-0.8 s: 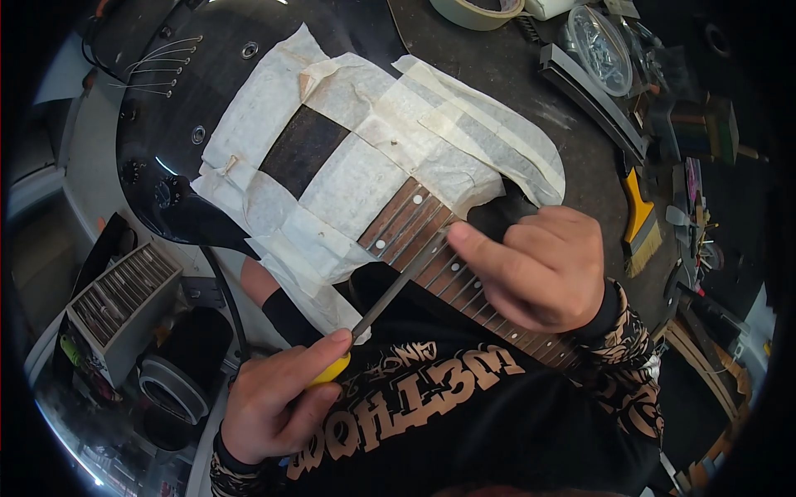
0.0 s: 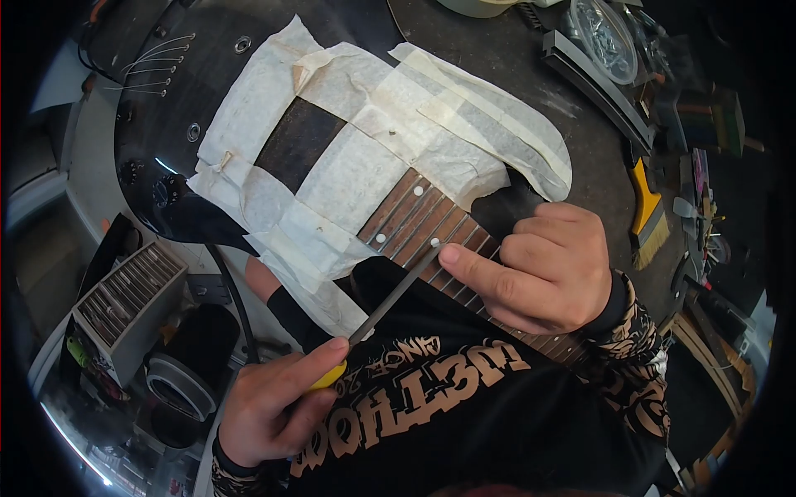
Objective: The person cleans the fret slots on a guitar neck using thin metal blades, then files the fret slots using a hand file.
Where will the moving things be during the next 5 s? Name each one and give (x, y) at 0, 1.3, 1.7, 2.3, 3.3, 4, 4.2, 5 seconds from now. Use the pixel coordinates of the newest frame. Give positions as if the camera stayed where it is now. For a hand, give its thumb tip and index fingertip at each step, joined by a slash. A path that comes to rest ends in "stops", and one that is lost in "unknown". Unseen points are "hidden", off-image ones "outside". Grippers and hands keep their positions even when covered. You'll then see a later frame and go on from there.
hand file with yellow handle: (374, 318) (381, 286) (358, 316) (363, 329) (373, 318) (378, 315) (382, 312) (384, 308)
left hand: (333, 395)/(342, 336) (338, 377)/(345, 312) (315, 389)/(320, 342) (326, 390)/(329, 346) (328, 389)/(334, 342) (334, 386)/(340, 333) (335, 384)/(341, 331) (340, 382)/(347, 327)
right hand: (489, 286)/(447, 253) (490, 280)/(446, 242) (484, 288)/(436, 268) (477, 293)/(416, 278) (475, 293)/(423, 279) (478, 295)/(424, 277) (476, 297)/(422, 278) (472, 297)/(425, 278)

